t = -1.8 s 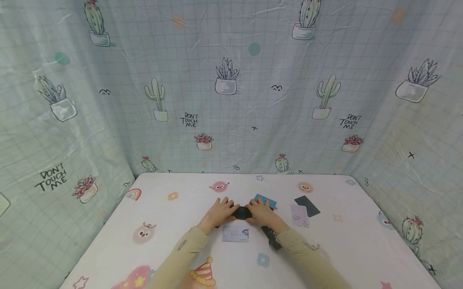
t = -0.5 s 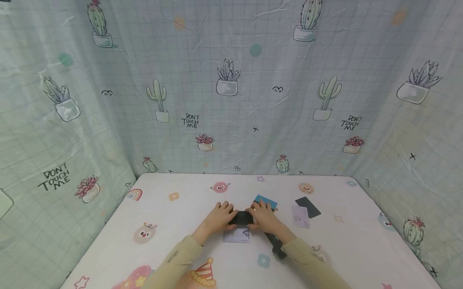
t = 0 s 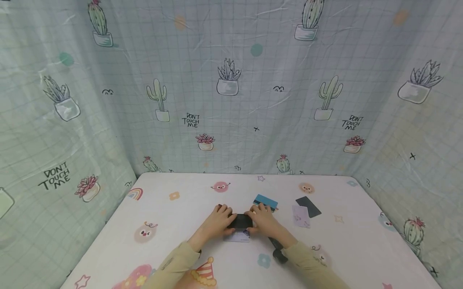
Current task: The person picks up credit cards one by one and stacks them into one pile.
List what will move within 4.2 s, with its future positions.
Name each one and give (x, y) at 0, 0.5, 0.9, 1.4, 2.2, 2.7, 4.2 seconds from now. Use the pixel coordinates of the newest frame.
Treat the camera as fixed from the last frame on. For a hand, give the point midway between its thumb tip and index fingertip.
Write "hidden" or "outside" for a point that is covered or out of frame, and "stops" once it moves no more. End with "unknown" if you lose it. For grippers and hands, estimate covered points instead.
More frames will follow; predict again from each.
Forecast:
plain black card: (241, 221) (241, 225) (240, 228) (239, 230) (238, 233) stops
left hand: (234, 223) (233, 227) (232, 230) (231, 233) (230, 237) stops
right hand: (245, 223) (244, 226) (244, 229) (243, 231) (242, 235) stops

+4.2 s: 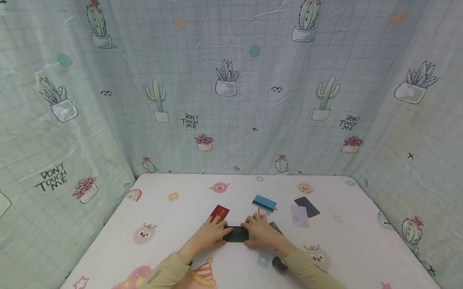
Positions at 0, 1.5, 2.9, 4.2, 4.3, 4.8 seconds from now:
left hand: (228, 237) (224, 233) (214, 222) stops
right hand: (241, 236) (237, 227) (224, 215) (220, 217) stops

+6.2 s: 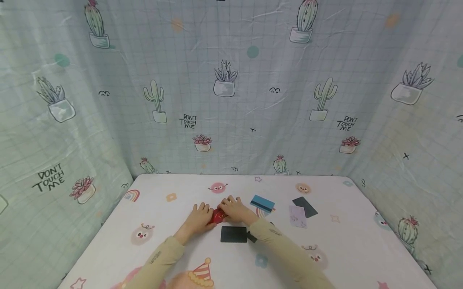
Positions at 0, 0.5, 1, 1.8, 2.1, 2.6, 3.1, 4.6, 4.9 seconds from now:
red VIP card: (217, 216) (218, 216) (219, 215) (218, 215) (218, 215) (218, 216) (219, 216) (226, 220) (227, 221)
right hand: (218, 215) (218, 215) (218, 216) (218, 216) (218, 216) (219, 216) (220, 217) (227, 220) (229, 221)

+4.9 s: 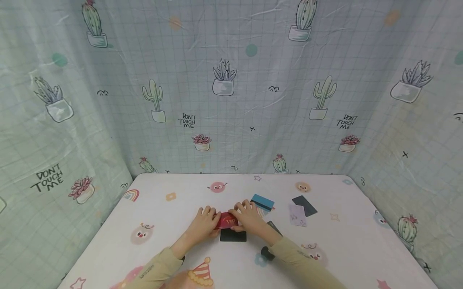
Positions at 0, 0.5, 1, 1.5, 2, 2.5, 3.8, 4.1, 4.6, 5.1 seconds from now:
red VIP card: (226, 220) (228, 221) (230, 221) (231, 223) (232, 227) (234, 229) stops
left hand: (218, 223) (220, 224) (220, 226) (221, 229) (222, 232) (224, 235) stops
right hand: (228, 221) (231, 222) (232, 222) (235, 225) (238, 228) (240, 230) (240, 233) stops

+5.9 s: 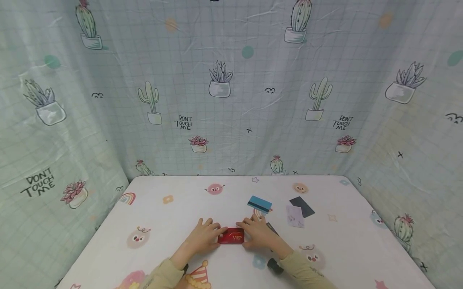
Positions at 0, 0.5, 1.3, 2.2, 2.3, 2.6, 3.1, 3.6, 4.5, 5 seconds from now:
black VIP card: (271, 228) (271, 228) hidden (269, 236) (268, 235) (269, 236) (269, 236) (270, 237) (271, 239) (272, 241)
left hand: (222, 237) (221, 235) (227, 236) (244, 239) (247, 239) (254, 239) (263, 237) (265, 235) (266, 238) (264, 241)
right hand: (238, 236) (238, 237) (248, 236) (265, 242) (268, 244) (271, 245) (272, 245) (272, 243) (274, 244) (276, 245)

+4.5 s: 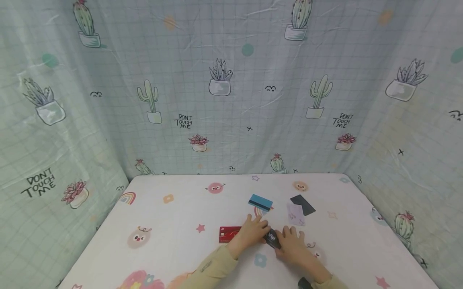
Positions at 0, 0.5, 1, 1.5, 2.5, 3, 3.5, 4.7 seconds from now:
left hand: (267, 236) (265, 239) (265, 239) (266, 237) (266, 237) (266, 238) (264, 238) (256, 236)

